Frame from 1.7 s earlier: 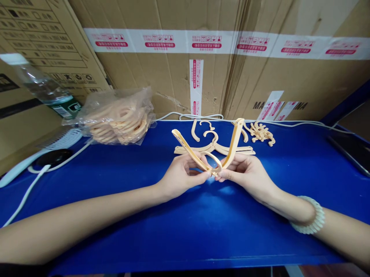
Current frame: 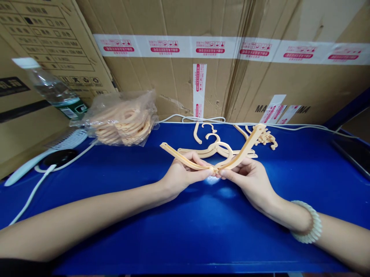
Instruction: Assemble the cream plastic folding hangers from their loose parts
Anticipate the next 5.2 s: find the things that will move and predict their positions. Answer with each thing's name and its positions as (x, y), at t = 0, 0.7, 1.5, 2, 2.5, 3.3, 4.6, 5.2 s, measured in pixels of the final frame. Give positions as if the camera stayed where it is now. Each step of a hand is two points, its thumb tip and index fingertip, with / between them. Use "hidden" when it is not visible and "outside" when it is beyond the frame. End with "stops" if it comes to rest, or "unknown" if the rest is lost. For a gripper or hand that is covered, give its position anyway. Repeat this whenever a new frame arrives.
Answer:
cream folding hanger: (215, 168) (214, 167) (215, 175) (216, 174) (216, 179) (207, 146) (215, 153) (215, 152)
left hand: (215, 172)/(202, 168) (216, 171)/(202, 168) (218, 179)/(213, 175) (219, 179)/(216, 176) (218, 184)/(213, 181) (191, 145)/(186, 143) (191, 157)/(194, 158) (191, 158)/(194, 154)
right hand: (218, 172)/(221, 166) (219, 170)/(220, 166) (221, 173)/(221, 167) (219, 176)/(219, 171) (219, 178)/(219, 173) (248, 155)/(247, 150) (239, 157)/(235, 150) (236, 161)/(235, 160)

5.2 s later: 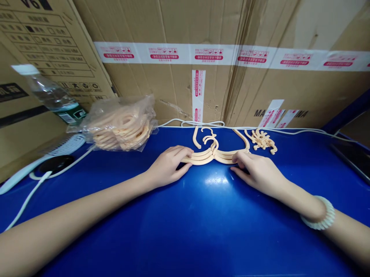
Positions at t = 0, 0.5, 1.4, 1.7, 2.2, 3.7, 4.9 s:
left hand: (189, 163)/(192, 160) (190, 161)/(183, 167) (189, 159)/(184, 165) (188, 161)/(184, 166) (191, 167)/(192, 166) (185, 156)/(177, 165) (194, 143)/(199, 143)
right hand: (235, 167)/(234, 165) (226, 179)/(235, 185) (228, 177)/(233, 183) (226, 179)/(234, 184) (229, 177)/(225, 179) (229, 177)/(231, 181) (216, 136)/(211, 137)

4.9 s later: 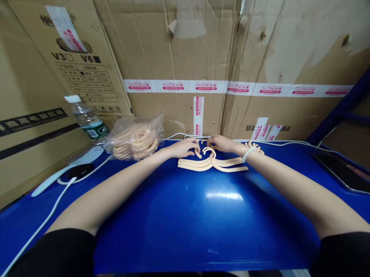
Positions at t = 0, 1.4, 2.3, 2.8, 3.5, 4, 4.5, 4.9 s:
cream hanger arm: (196, 150) (188, 167) (191, 177) (191, 165) stops
cream hanger hook: (206, 141) (218, 157) (216, 160) (216, 161) (210, 160) stops
cream hanger arm: (235, 148) (235, 148) (235, 148) (235, 148) (235, 149) (238, 148) (222, 142) (233, 155)
left hand: (194, 153)/(199, 153) (203, 175)/(197, 176) (205, 181)/(201, 184) (204, 177)/(200, 169) (206, 180)/(200, 170) stops
right hand: (213, 147)/(209, 148) (214, 169)/(213, 170) (212, 173)/(218, 176) (210, 175)/(216, 178) (242, 153)/(236, 153) (240, 149)/(238, 150) (233, 148)/(233, 148) (219, 166)/(219, 163)

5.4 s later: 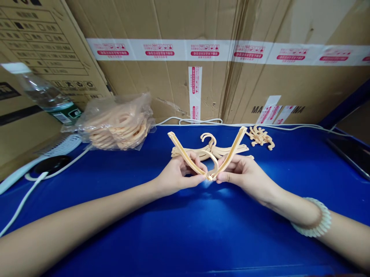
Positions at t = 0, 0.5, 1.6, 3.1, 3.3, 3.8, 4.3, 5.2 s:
cream folding hanger: (212, 154) (212, 154) (212, 154) (212, 154) (212, 154) (212, 154) (212, 154) (209, 140)
cream hanger arm: (186, 156) (185, 157) (187, 158) (189, 160) (187, 159) (188, 148) (195, 164) (191, 144)
cream hanger hook: (212, 158) (211, 165) (201, 162) (208, 156) (212, 150) (215, 130) (215, 145) (211, 129)
cream hanger arm: (232, 152) (238, 155) (229, 155) (226, 157) (234, 154) (234, 154) (231, 164) (226, 144)
cream folding hanger: (212, 145) (212, 145) (212, 145) (212, 145) (212, 145) (212, 145) (212, 145) (208, 133)
cream folding hanger: (212, 149) (212, 149) (212, 149) (212, 149) (212, 149) (212, 149) (212, 149) (208, 136)
left hand: (207, 179)/(197, 168) (208, 178)/(197, 168) (209, 182)/(201, 172) (209, 183)/(200, 176) (208, 178)/(198, 171) (189, 150)/(183, 144) (188, 164)/(182, 163) (183, 153)/(187, 146)
right hand: (214, 178)/(215, 168) (214, 179)/(216, 173) (213, 179)/(216, 167) (210, 181)/(214, 174) (215, 176)/(219, 170) (246, 154)/(242, 154) (247, 161)/(246, 165) (238, 148)/(231, 147)

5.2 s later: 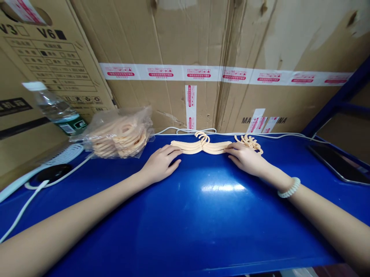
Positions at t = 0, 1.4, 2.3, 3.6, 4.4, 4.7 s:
cream hanger hook: (205, 138) (204, 138) (206, 133) (199, 135) (199, 132) (199, 126)
cream hanger arm: (220, 152) (220, 155) (219, 159) (217, 158) stops
small cream end hook: hidden (245, 143) (232, 136) (239, 149) (242, 147) (243, 147)
right hand: (230, 154)/(223, 154) (247, 143)/(245, 144) (236, 146)/(239, 143) (230, 153)/(236, 155) unknown

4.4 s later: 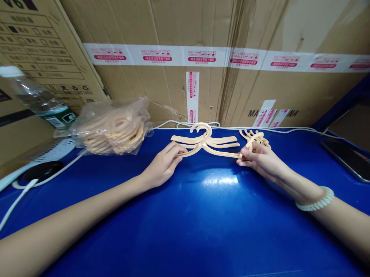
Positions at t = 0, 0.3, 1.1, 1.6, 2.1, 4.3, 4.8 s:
cream hanger arm: (187, 154) (188, 154) (184, 149) (192, 170) (188, 162) (180, 158) (180, 158)
cream hanger hook: (203, 126) (203, 120) (202, 125) (218, 154) (206, 144) stops
cream hanger arm: (221, 154) (222, 152) (222, 151) (232, 179) (224, 164) (221, 160) (221, 160)
small cream end hook: (252, 144) (253, 143) (252, 150) (262, 177) (252, 167) (248, 161) (248, 161)
left hand: (182, 156)/(187, 156) (182, 156)/(189, 155) (176, 150)/(179, 150) (185, 167)/(187, 169) (182, 162)/(184, 166) unknown

